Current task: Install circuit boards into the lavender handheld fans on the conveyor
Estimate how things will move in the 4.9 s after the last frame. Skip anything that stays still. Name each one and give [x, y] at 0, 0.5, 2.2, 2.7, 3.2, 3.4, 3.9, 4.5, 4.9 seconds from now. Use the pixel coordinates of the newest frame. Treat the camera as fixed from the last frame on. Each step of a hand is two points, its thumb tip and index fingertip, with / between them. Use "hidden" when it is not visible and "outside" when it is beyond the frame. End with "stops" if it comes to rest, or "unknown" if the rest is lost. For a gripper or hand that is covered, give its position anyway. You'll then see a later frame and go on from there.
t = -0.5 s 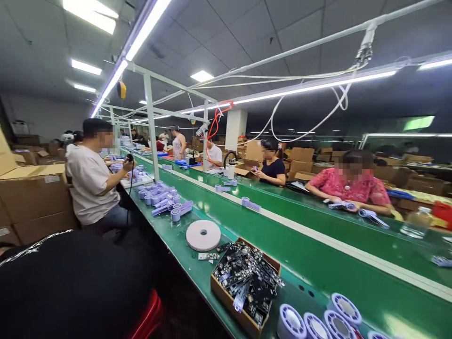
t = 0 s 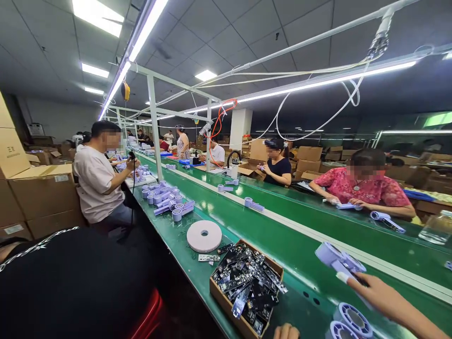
lavender handheld fan: [333, 261] [334, 267] [420, 295] stops
lavender handheld fan: [348, 263] [351, 269] [444, 302] stops
lavender handheld fan: [342, 333] [342, 333] outside outside outside stops
right hand: [353, 257]/[349, 277] [342, 274]/[344, 273] outside outside outside outside outside outside outside

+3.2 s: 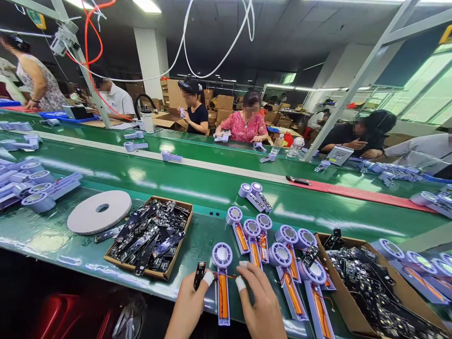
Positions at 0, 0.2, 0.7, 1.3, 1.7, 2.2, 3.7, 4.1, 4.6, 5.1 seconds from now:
left hand: [215, 271]/[216, 282] [216, 275]/[214, 285] [209, 279]/[209, 287] [202, 286]/[209, 278] [200, 291]/[210, 286] [200, 290]/[210, 291] [199, 294]/[209, 297] [203, 293]/[213, 296] [207, 287]/[213, 289] [203, 286]/[205, 271]
right hand: [240, 284]/[231, 269] [221, 290]/[206, 274] [218, 286]/[204, 280] [218, 280]/[208, 282] [218, 281]/[207, 280] [216, 281]/[207, 279] [233, 300]/[213, 301] [214, 286]/[210, 282] [215, 290]/[207, 289] [218, 281]/[212, 284]

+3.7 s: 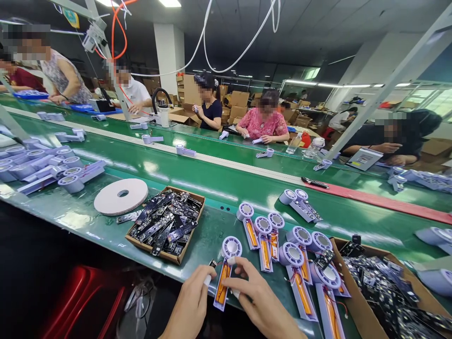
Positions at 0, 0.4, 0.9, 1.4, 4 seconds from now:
left hand: [209, 278]/[218, 283] [213, 278]/[222, 282] [217, 273]/[222, 276] [213, 271]/[215, 259] [206, 273]/[219, 262]
right hand: [241, 289]/[222, 286] [223, 273]/[220, 269] [225, 277]/[216, 275] [227, 269]/[221, 271] [234, 255]/[231, 250]

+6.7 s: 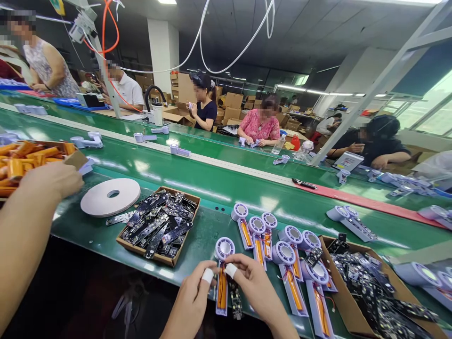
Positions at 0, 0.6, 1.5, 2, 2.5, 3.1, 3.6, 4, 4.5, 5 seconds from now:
lavender handheld fan: [222, 273] [218, 279] [216, 278] [221, 284] [219, 274] [217, 274] [220, 272] [216, 269] [216, 267] [218, 251]
black circuit board: [235, 296] [242, 303] [229, 298] [236, 311] [239, 294] [234, 296] [233, 290] [224, 296] [218, 281] [220, 257]
left hand: [213, 278]/[219, 266] [226, 274]/[226, 270] [218, 265]/[223, 269] [228, 284]/[225, 268] [219, 271]/[219, 260] [216, 262]/[217, 255] [214, 263]/[215, 254] [214, 268]/[210, 255] [216, 264]/[216, 260] [187, 246]/[190, 251]
right hand: [227, 266]/[224, 264] [235, 282]/[234, 271] [220, 298]/[226, 322] [231, 282]/[230, 311] [230, 295]/[231, 273] [228, 297]/[227, 276] [232, 295]/[232, 270] [220, 298]/[221, 266] [220, 293]/[223, 262] [226, 265]/[222, 246]

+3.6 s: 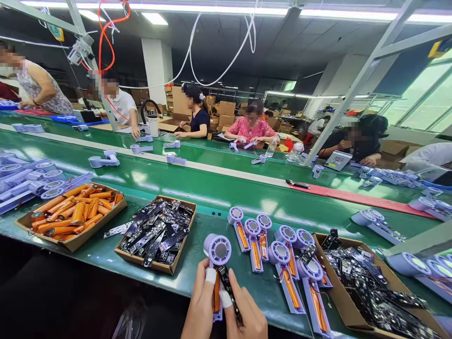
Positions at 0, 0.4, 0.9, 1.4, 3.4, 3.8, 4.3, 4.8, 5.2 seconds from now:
lavender handheld fan: [217, 275] [214, 274] [213, 272] [216, 256] [206, 246] stops
black circuit board: [229, 291] [221, 299] [215, 284] [218, 261] [202, 254] stops
lavender handheld fan: [239, 229] [239, 229] [239, 229] [239, 229] [241, 270] [238, 279] stops
left hand: [211, 267]/[212, 258] [211, 272]/[208, 260] [213, 268]/[214, 264] [184, 252]/[187, 257] unknown
right hand: [229, 297]/[229, 272] [219, 302]/[218, 270] [218, 298]/[221, 266] [224, 270]/[220, 251] [243, 273]/[233, 268] [237, 281]/[229, 269] [239, 282]/[227, 276] stops

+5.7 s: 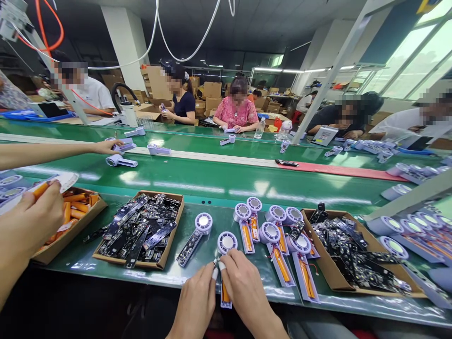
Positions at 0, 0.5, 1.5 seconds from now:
left hand: [213, 273]/[222, 270] [215, 270]/[221, 283] [209, 268]/[213, 257]

